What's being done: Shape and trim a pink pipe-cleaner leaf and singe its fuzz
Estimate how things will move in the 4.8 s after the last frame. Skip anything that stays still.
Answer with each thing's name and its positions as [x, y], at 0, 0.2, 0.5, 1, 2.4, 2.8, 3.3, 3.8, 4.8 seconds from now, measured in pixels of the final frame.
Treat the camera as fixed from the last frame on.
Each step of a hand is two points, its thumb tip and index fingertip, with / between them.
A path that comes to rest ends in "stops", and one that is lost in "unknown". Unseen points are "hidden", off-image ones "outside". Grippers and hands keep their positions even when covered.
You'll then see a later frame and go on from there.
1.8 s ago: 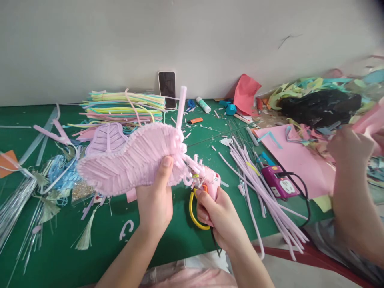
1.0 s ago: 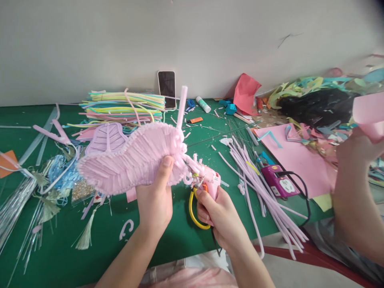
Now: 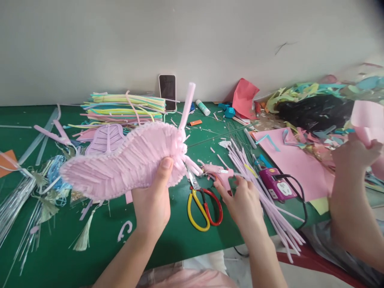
pink pipe-cleaner leaf with green wire stem: [131, 160] [130, 163] [131, 163] [133, 163] [148, 162] [138, 171] [143, 171] [143, 168] [153, 161]
left hand: [170, 154]/[145, 138] [171, 156]/[148, 142] [178, 156]/[146, 136] [174, 157]/[150, 138] [184, 164]/[165, 143] [182, 170]/[160, 152] [192, 171]/[174, 156] [192, 173]/[172, 157] [189, 173]/[184, 180]
right hand: [216, 180]/[230, 183] [220, 185]/[222, 183] [204, 179]/[199, 180] [198, 184]/[194, 188] [195, 186]/[195, 179] [195, 180]/[192, 181] [196, 179]/[191, 175] [194, 181]/[192, 183] [205, 179]/[201, 184]

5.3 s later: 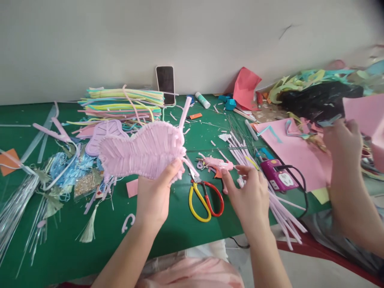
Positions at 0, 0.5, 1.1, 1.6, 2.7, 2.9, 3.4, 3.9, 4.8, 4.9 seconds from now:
pink pipe-cleaner leaf with green wire stem: [145, 151] [144, 152] [141, 156] [135, 161] [140, 171] [143, 172] [153, 165] [156, 159] [166, 157] [166, 157]
left hand: [181, 158]/[170, 147] [178, 157]/[168, 147] [182, 159]/[175, 157] [183, 163]/[167, 149] [191, 179]/[181, 171] [195, 181]/[181, 177] [196, 179]/[185, 177] [193, 170]/[182, 159] [191, 169]/[192, 165] [193, 170]/[191, 161]
right hand: [221, 171]/[233, 170] [219, 169]/[233, 165] [193, 181]/[185, 179] [194, 179]/[186, 178] [187, 191]/[199, 192] [192, 192]/[205, 195] [197, 181]/[205, 189] [194, 174]/[200, 180] [190, 178]/[194, 168] [186, 180]/[195, 167]

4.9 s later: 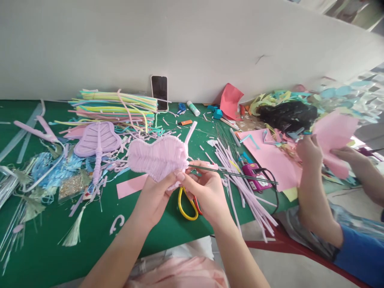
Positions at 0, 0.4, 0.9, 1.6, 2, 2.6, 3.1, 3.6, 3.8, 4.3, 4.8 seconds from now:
pink pipe-cleaner leaf with green wire stem: [159, 158] [166, 159] [163, 157] [163, 157] [163, 157] [166, 158] [152, 155] [143, 153] [150, 154] [146, 155] [139, 159]
left hand: [183, 170]/[182, 162] [185, 173]/[185, 175] [184, 173]/[180, 180] [187, 172]/[186, 170] [186, 171]/[186, 176] [190, 178]/[183, 176] [187, 175]/[177, 165] unknown
right hand: [176, 178]/[185, 167] [189, 176]/[189, 177] [192, 171]/[190, 176] [189, 170]/[189, 172] [189, 170]/[189, 172] [187, 175]/[188, 176] [190, 174]/[191, 180] [185, 182]/[178, 180] [186, 181]/[180, 178] [183, 176]/[184, 171] [186, 177]/[186, 174]

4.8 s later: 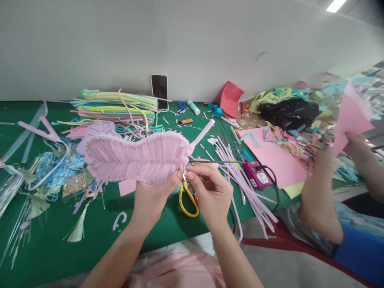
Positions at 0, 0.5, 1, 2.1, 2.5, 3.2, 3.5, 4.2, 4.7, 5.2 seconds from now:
pink pipe-cleaner leaf with green wire stem: [140, 158] [147, 152] [182, 167] [144, 203] [142, 204] [142, 206] [147, 201] [146, 217] [150, 201] [173, 260]
left hand: [183, 169]/[171, 161] [171, 159]/[170, 164] [150, 153]/[163, 196] [168, 186]/[159, 193] [168, 186]/[167, 190] [172, 186]/[165, 192] [168, 183]/[168, 184] [171, 202]/[168, 197] [153, 187]/[176, 185] [161, 230]/[180, 225]
right hand: [186, 174]/[186, 171] [197, 166]/[190, 161] [192, 146]/[187, 151] [195, 185]/[193, 190] [181, 192]/[177, 198] [185, 186]/[179, 191] [189, 178]/[187, 181] [180, 209]/[176, 209] [177, 195]/[180, 187] [174, 212]/[176, 212]

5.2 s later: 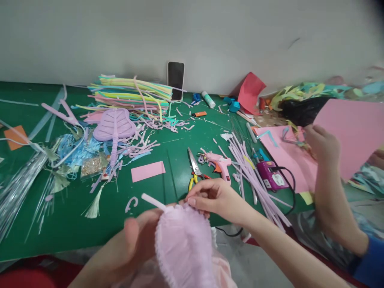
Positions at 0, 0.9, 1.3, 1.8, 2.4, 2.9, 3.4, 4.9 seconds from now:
pink pipe-cleaner leaf with green wire stem: [184, 246] [170, 215] [168, 231] [168, 237] [168, 235] [167, 237] [169, 238] [172, 237]
left hand: [175, 217]/[191, 215] [189, 193]/[184, 187] [186, 208]/[182, 201] [186, 219]/[181, 208] [183, 215]/[180, 209] [186, 219]/[181, 209] [186, 223]/[181, 214] [184, 220]/[184, 215]
right hand: [186, 201]/[186, 202] [187, 194]/[191, 194] [189, 206]/[191, 210] [184, 223]/[187, 220] [185, 222]/[187, 220] [184, 221]/[186, 218] [188, 225]/[190, 223] [191, 225]/[191, 222]

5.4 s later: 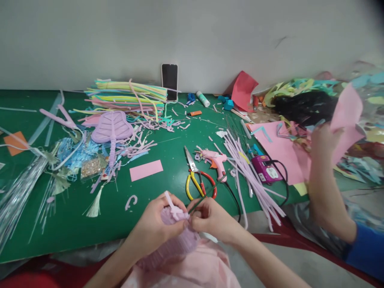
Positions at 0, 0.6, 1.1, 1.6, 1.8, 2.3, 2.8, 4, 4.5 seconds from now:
pink pipe-cleaner leaf with green wire stem: [171, 238] [169, 239] [166, 218] [166, 207] [167, 205] [167, 204] [169, 208] [169, 212] [168, 211]
left hand: [186, 222]/[184, 216] [186, 226]/[182, 213] [178, 206]/[178, 199] [180, 194]/[178, 191] [178, 192]/[178, 189] [178, 191]/[177, 188] [176, 197]/[177, 192] [179, 204]/[177, 200] [175, 200]/[177, 194]
right hand: [191, 227]/[189, 224] [184, 225]/[182, 219] [182, 204]/[183, 203] [182, 197]/[183, 195] [182, 193]/[183, 193] [176, 191]/[182, 192] [180, 199]/[182, 194] [183, 210]/[186, 199] [180, 197]/[181, 197]

